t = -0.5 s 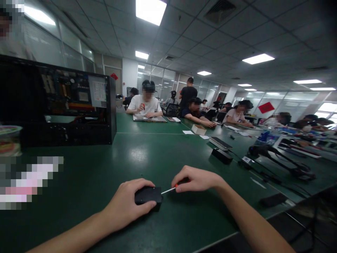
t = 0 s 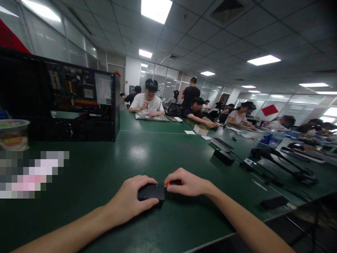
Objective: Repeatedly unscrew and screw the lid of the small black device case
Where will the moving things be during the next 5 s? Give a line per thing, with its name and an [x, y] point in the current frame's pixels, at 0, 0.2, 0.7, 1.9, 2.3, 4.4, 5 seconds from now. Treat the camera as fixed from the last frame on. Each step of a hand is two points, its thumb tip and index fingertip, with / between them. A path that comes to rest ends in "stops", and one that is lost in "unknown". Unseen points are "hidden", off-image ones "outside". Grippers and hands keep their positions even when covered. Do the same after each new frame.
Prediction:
orange and black screwdriver: [168, 185] [167, 185] [167, 184] [153, 205] stops
black device case with green circuit board: [152, 197] [152, 195] [152, 197] [246, 178] stops
flat black case lid: [151, 191] [152, 190] [150, 190] [136, 178] [137, 177] [153, 189] [148, 187]
left hand: [156, 201]/[159, 186] [155, 200]/[158, 186] [153, 199]/[156, 186] [139, 173]/[139, 175] [137, 172]/[138, 172] [152, 189]/[152, 186] [151, 189]/[146, 190]
right hand: [167, 192]/[164, 191] [166, 191]/[164, 190] [165, 190]/[162, 189] [172, 166]/[170, 152] [213, 139]/[212, 128] outside [148, 186]/[152, 190]

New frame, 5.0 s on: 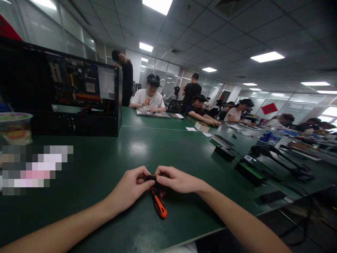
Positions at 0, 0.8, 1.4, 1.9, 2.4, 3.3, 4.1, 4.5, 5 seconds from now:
orange and black screwdriver: [156, 199] [156, 199] [156, 199] [156, 199] [156, 199] [156, 199] [158, 198] [159, 192] [155, 171]
flat black case lid: [153, 181] [253, 167] [249, 167] [248, 168] [247, 169] [246, 168] stops
closed black device case: [224, 153] [224, 153] [224, 153] [224, 153] [224, 153] [224, 153] [224, 153] [223, 152] [172, 173]
left hand: [156, 183]/[152, 184] [157, 190]/[161, 185] [156, 190]/[161, 188] [155, 191]/[160, 191] [154, 191]/[160, 194] [155, 190]/[160, 192] [152, 198]/[161, 199] [154, 193]/[161, 194] [149, 176]/[156, 172]
right hand: [154, 179]/[157, 183] [247, 164]/[248, 167] [245, 167]/[244, 166] [243, 167]/[241, 165] [242, 167]/[237, 164] [235, 161]/[235, 163] [222, 148]/[225, 147] [220, 147]/[223, 147] [178, 175]/[169, 165]

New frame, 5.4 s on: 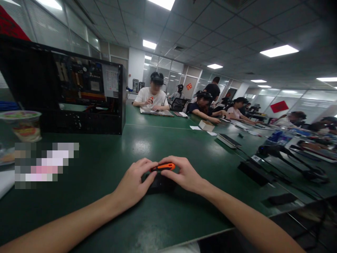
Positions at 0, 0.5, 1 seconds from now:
orange and black screwdriver: [161, 167] [185, 155] [187, 159]
left hand: [156, 173]/[161, 168] [164, 191]/[166, 177] [165, 190]/[167, 178]
right hand: [161, 174]/[159, 165] [192, 144]/[189, 148] [193, 147]/[190, 151]

